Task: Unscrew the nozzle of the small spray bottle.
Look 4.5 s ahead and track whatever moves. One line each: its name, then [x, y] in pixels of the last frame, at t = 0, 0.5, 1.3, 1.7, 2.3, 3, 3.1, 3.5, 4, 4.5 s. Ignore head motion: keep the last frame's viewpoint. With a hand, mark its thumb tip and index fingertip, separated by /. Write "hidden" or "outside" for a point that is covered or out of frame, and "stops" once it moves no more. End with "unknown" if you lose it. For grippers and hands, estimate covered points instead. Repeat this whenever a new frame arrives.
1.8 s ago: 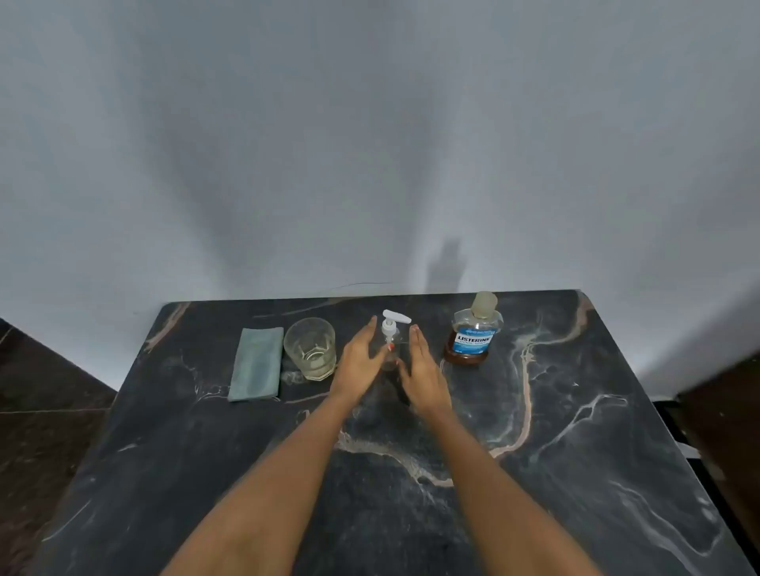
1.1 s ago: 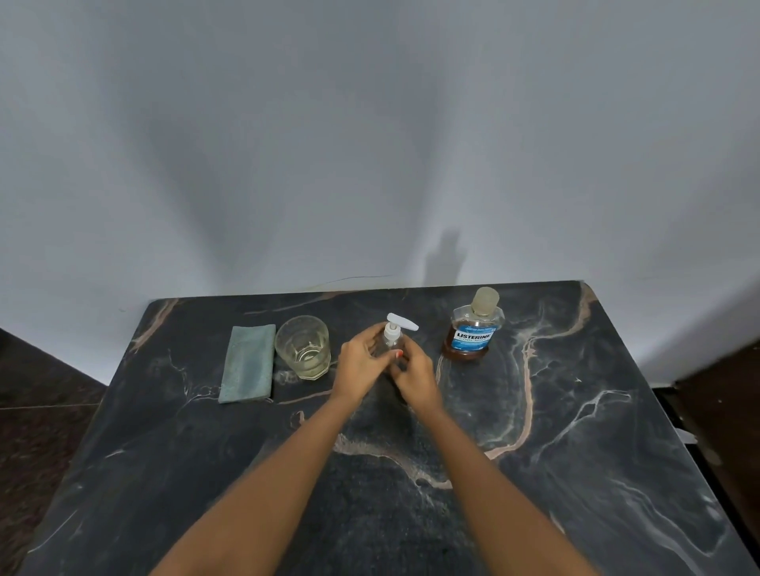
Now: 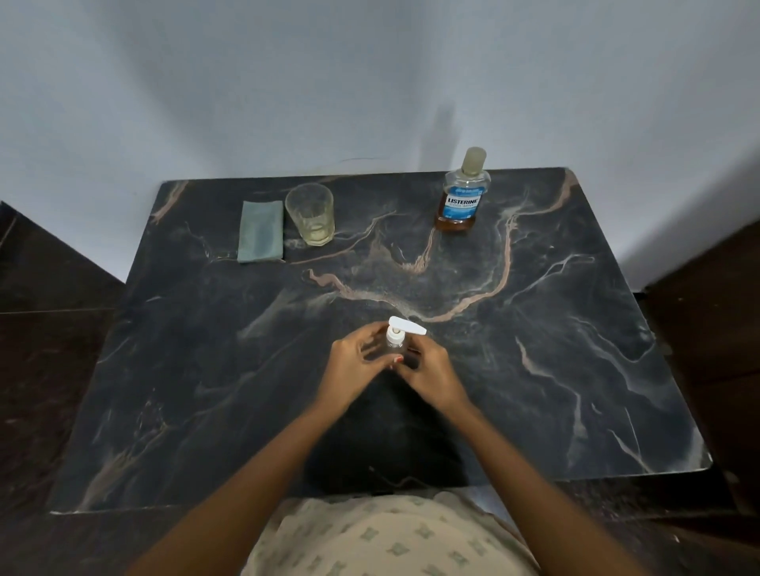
small clear bottle: [392, 352] [390, 365] [387, 365] [385, 368] [388, 366] [388, 367] [388, 368] [388, 369] [386, 369] [391, 362]
white pump nozzle: [399, 331] [395, 346] [396, 344] [394, 348] [395, 345] [393, 349] [396, 349] [399, 348] [394, 343] [440, 320]
left hand: [398, 361]/[391, 321] [396, 376]/[386, 338] [390, 372]/[389, 338] [395, 375]/[400, 343] [399, 374]/[394, 338] [400, 375]/[399, 337] [401, 376]/[398, 337] [401, 372]/[402, 336] [398, 373]/[399, 337] [404, 378]/[398, 341]
right hand: [388, 363]/[392, 333] [387, 376]/[391, 345] [382, 356]/[388, 342] [380, 358]/[395, 349] [387, 367]/[393, 335] [387, 362]/[393, 334] [392, 361]/[396, 330] [389, 361]/[399, 342] [381, 354]/[395, 343] [430, 324]/[438, 309]

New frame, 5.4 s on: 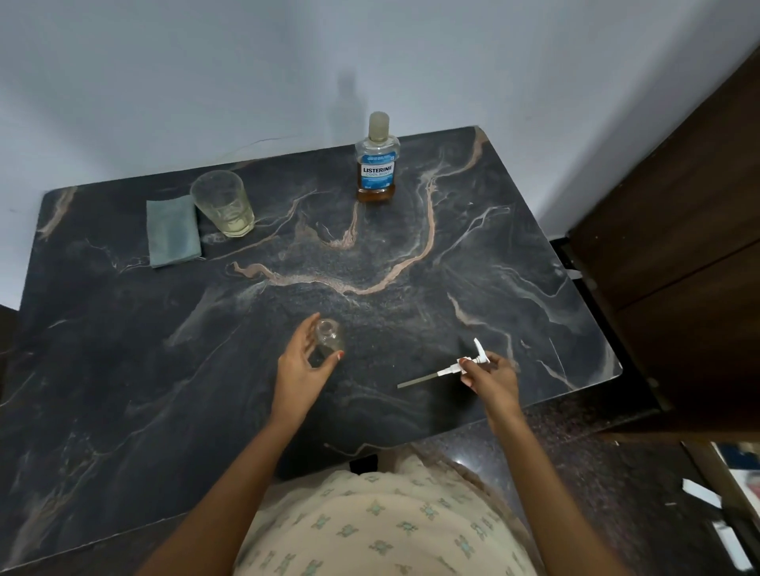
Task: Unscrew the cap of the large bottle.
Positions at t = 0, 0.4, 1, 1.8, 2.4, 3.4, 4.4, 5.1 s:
large Listerine bottle: [376, 169] [376, 169] [376, 169] [376, 165] [384, 185] [415, 313] [414, 320] [416, 321]
translucent bottle cap: [378, 126] [378, 126] [378, 126] [378, 122] [389, 145] [424, 288] stops
left hand: [343, 358]/[321, 316] [322, 370]/[303, 329] [324, 292]/[310, 258] [366, 165]/[355, 136] [378, 184]/[373, 157] [413, 323]/[405, 291] stops
right hand: [459, 360]/[476, 354] [455, 355]/[472, 357] [401, 290]/[406, 278] [379, 166]/[390, 132] [392, 188]/[398, 157] [423, 322]/[423, 285] [415, 293]/[417, 271] [409, 294]/[415, 262]

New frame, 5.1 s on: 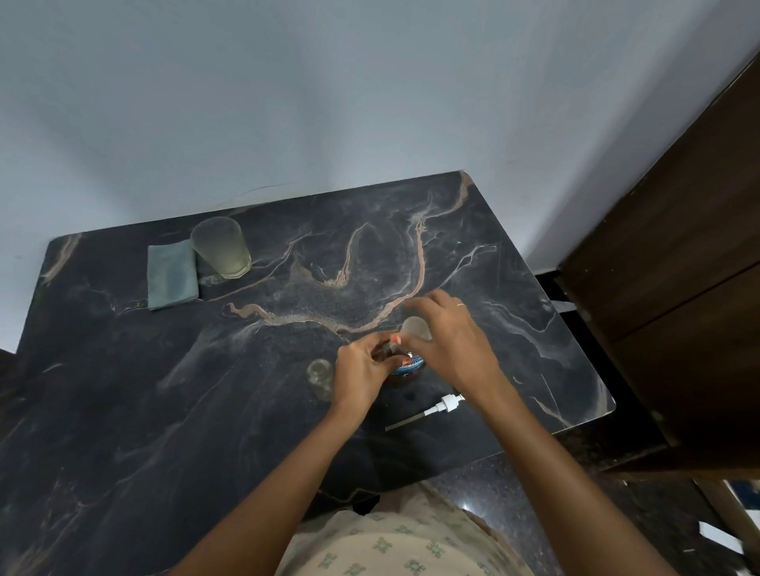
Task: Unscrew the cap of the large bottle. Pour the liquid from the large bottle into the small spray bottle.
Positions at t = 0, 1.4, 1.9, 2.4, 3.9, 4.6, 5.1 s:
small clear bottle: [321, 378] [321, 378] [321, 378] [321, 378] [321, 378] [333, 366] [352, 320]
large Listerine bottle: [406, 360] [409, 356] [409, 352] [408, 352] [408, 355] [408, 349] [436, 272]
translucent bottle cap: [414, 330] [429, 322] [482, 343] [480, 359] [471, 362] stops
left hand: [407, 357]/[397, 333] [408, 360]/[396, 330] [406, 360]/[392, 329] [404, 360]/[391, 329] [334, 403]/[315, 346] [349, 375]/[338, 339] [375, 334]/[362, 293]
right hand: [398, 333]/[403, 302] [424, 331]/[406, 313] [468, 351]/[476, 343] [466, 366]/[482, 347] [401, 373]/[406, 338] [394, 361]/[408, 326] [412, 289]/[425, 252]

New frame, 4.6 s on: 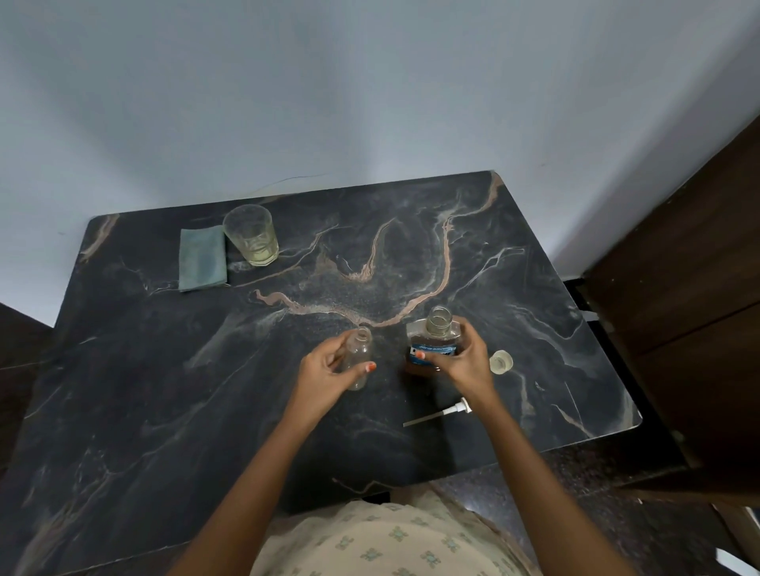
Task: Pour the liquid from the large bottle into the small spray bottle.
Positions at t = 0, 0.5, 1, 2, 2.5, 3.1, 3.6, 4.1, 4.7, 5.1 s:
small clear bottle: [357, 357] [382, 313] [386, 296] stops
large Listerine bottle: [432, 347] [469, 270] [476, 235] [479, 214] [484, 207] [488, 200] [493, 196] [499, 193] stops
left hand: [372, 368]/[364, 332] [405, 329]/[394, 287] [417, 308]/[401, 255] [411, 310]/[391, 256] [411, 308]/[392, 260] [411, 304]/[393, 257] [413, 302]/[397, 256] stops
right hand: [417, 357]/[435, 323] [443, 286]/[459, 249] [459, 243]/[461, 211] [463, 213]/[457, 196] [469, 205]/[463, 187] [474, 204]/[466, 181] [480, 198]/[471, 178] [483, 195]/[476, 174] stops

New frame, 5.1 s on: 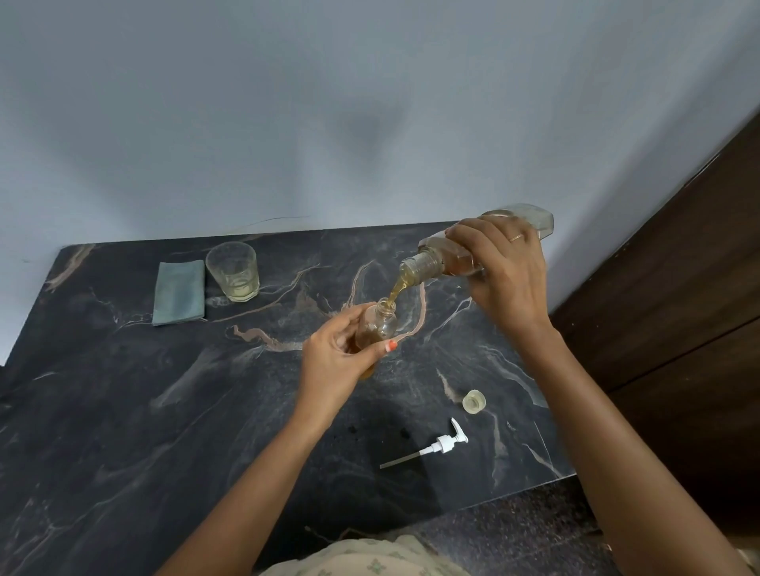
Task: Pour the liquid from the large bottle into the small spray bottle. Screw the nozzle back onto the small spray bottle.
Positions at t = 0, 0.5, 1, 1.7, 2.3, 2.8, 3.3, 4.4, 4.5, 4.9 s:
small clear bottle: [372, 334] [373, 333] [373, 332] [379, 328] [379, 331] [362, 359] [347, 379] stops
white pump nozzle: [442, 444] [442, 444] [442, 444] [442, 444] [442, 444] [442, 444] [442, 444] [442, 441] [442, 441] [440, 421]
large Listerine bottle: [474, 243] [474, 240] [473, 239] [462, 245] [441, 276] [425, 328] [424, 344] [393, 349] stops
left hand: [397, 345]/[382, 303] [397, 346]/[386, 303] [399, 343]/[386, 302] [401, 339]/[390, 298] [398, 345]/[385, 303] [375, 378]/[368, 339] [355, 400]/[351, 362] stops
right hand: [462, 247]/[453, 227] [466, 244]/[453, 224] [467, 244]/[455, 226] [452, 256]/[444, 239] [439, 296]/[438, 267] [411, 356]/[431, 320] [411, 380]/[426, 342] [449, 428]/[475, 436] [444, 427]/[468, 434] [443, 411]/[463, 406]

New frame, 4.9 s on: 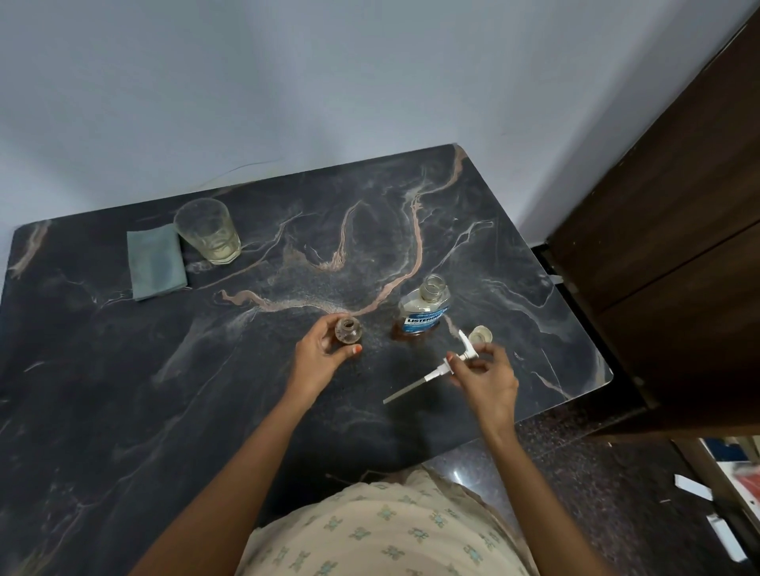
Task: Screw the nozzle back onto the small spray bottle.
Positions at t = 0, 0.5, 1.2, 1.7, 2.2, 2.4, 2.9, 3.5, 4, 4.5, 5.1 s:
white pump nozzle: [448, 366] [371, 275] [332, 309] [338, 318] [342, 319] [343, 320] [338, 323] [339, 317] [342, 316] stops
right hand: [450, 353]/[470, 345] [376, 278]/[394, 250] [342, 319]/[347, 289] [332, 334]/[344, 306] [332, 335]/[351, 314] [344, 341]/[341, 302] [335, 339]/[343, 309] [332, 335]/[349, 316] [345, 334]/[343, 317] [347, 332]/[342, 310] [344, 331]/[344, 309]

